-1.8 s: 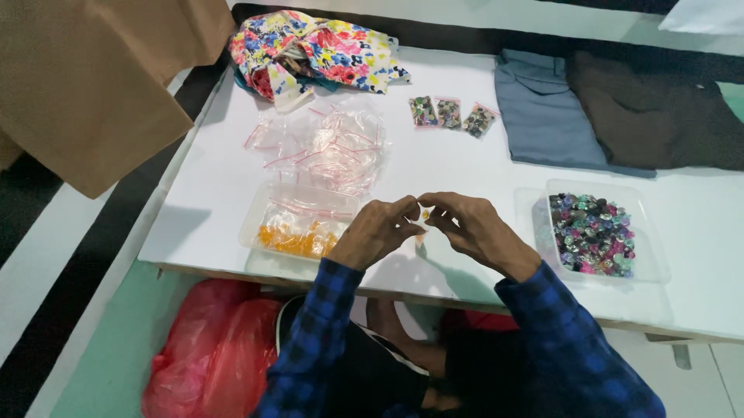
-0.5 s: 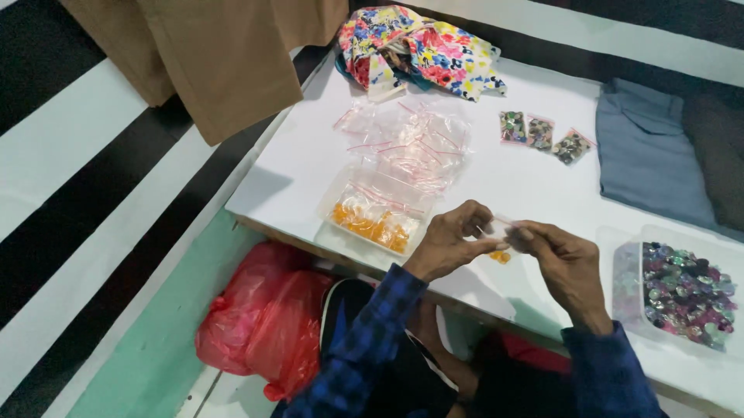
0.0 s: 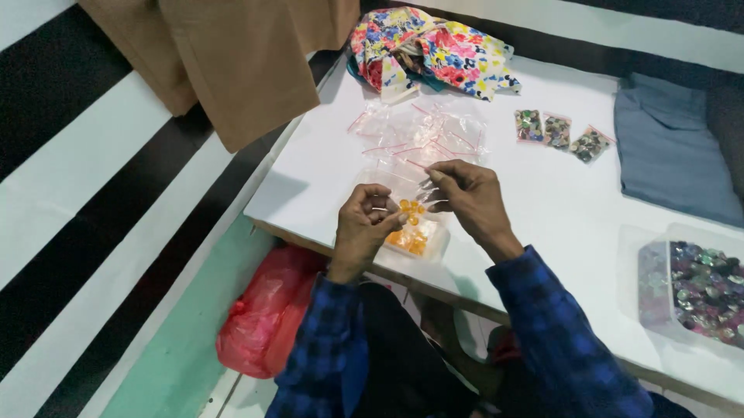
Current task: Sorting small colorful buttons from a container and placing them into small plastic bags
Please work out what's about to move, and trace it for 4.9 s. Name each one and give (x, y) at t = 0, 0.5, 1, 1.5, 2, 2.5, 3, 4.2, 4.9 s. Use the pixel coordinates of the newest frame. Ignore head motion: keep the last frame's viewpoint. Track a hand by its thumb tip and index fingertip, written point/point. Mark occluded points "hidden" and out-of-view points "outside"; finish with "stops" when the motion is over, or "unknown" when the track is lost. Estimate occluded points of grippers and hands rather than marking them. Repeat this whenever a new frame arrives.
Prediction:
small zip bag of orange buttons: (413, 194) (378, 208) (369, 203) (366, 207) (374, 203) (372, 201) (373, 209) stops
left hand: (406, 215)/(388, 192) (378, 226)/(374, 219) (367, 230)/(369, 221) (371, 238)/(369, 233) (372, 230)/(371, 219) (374, 233)/(376, 214) (497, 246)/(512, 234) (656, 303)/(664, 295) (733, 295)/outside
right hand: (431, 173)/(428, 170) (380, 195)/(377, 185) (380, 214)/(375, 205) (371, 222)/(365, 202) (379, 202)/(376, 186) (390, 198)/(383, 187) (523, 215)/(523, 197) (733, 307)/(707, 306) outside

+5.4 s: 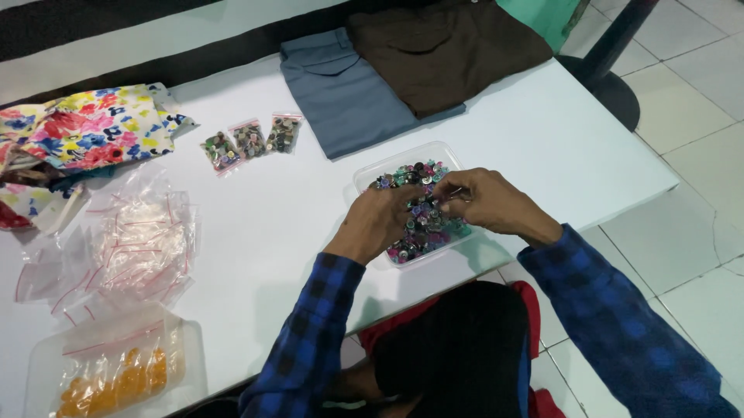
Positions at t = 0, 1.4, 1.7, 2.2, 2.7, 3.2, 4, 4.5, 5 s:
left hand: (402, 214)/(421, 191) (377, 208)/(381, 204) (374, 207)/(380, 203) (375, 208)/(379, 200) (375, 211)/(378, 195) (371, 212)/(377, 193) (376, 211)/(375, 199) stops
right hand: (441, 211)/(434, 199) (401, 218)/(389, 204) (439, 220)/(421, 214) (441, 216)/(427, 212) (398, 203)/(386, 186) (427, 203)/(407, 193) (431, 205)/(419, 201) (407, 200)/(401, 188) (417, 215)/(405, 205)

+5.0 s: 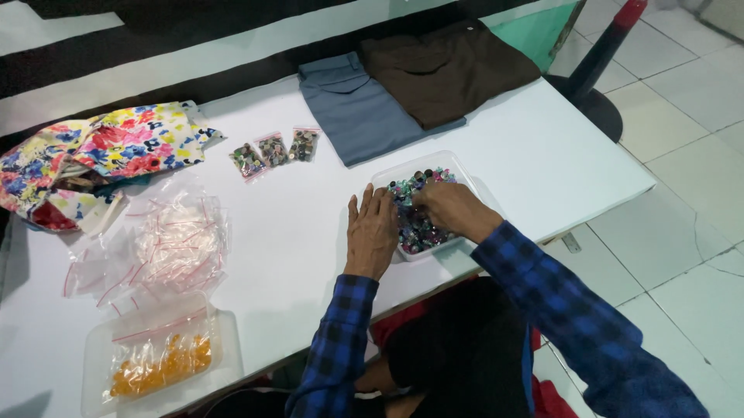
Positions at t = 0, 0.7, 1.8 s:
left hand: (395, 209)/(393, 196) (400, 211)/(408, 202) (408, 209)/(410, 203)

